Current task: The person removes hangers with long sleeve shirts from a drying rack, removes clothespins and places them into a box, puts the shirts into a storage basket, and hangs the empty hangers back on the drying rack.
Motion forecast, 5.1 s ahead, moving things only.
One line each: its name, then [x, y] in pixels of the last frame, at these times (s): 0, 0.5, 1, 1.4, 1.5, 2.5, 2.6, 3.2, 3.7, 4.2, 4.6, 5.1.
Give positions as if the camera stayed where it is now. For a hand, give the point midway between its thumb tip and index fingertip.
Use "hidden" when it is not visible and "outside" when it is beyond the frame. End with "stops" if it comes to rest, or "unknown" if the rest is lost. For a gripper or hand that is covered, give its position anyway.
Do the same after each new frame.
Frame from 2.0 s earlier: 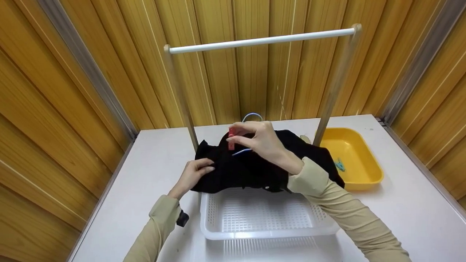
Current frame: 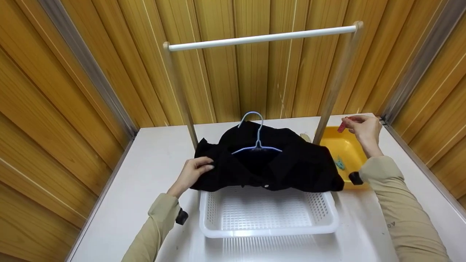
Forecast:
red clothespin: hidden [346, 135] [346, 150] [347, 159] [348, 163] [345, 168] stops

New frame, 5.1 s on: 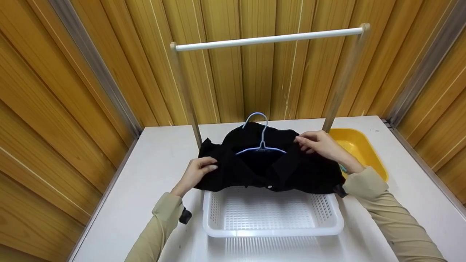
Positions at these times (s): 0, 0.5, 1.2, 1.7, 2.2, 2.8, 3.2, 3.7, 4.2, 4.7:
blue wire hanger: [262, 148] [262, 148] [262, 147] [260, 146] [261, 145] [256, 143] [248, 141] stops
left hand: [221, 167] [221, 167] [225, 165] [237, 159] [246, 154] [239, 150] [232, 148] stops
right hand: [301, 143] [297, 156] [296, 160] [295, 161] [294, 160] [294, 156] [306, 149] [310, 148] [309, 153] [305, 139]

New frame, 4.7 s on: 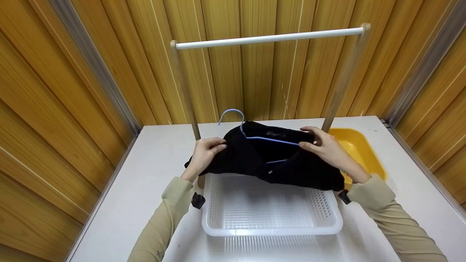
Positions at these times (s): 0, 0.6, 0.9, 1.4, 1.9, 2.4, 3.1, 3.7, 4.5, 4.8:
right hand: [305, 139] [313, 141] [315, 143] [315, 140] [314, 143] [314, 145] [308, 150] [310, 151] [310, 126] [297, 131]

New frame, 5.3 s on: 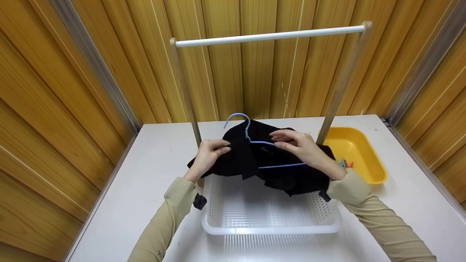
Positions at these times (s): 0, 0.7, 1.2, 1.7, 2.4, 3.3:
blue wire hanger: [250, 142] [252, 142] [255, 143] [260, 143] [277, 131] [298, 119]
left hand: [235, 150] [236, 150] [238, 150] [239, 149] [230, 148] [215, 145]
right hand: [278, 142] [277, 147] [278, 151] [284, 149] [303, 139] [323, 130]

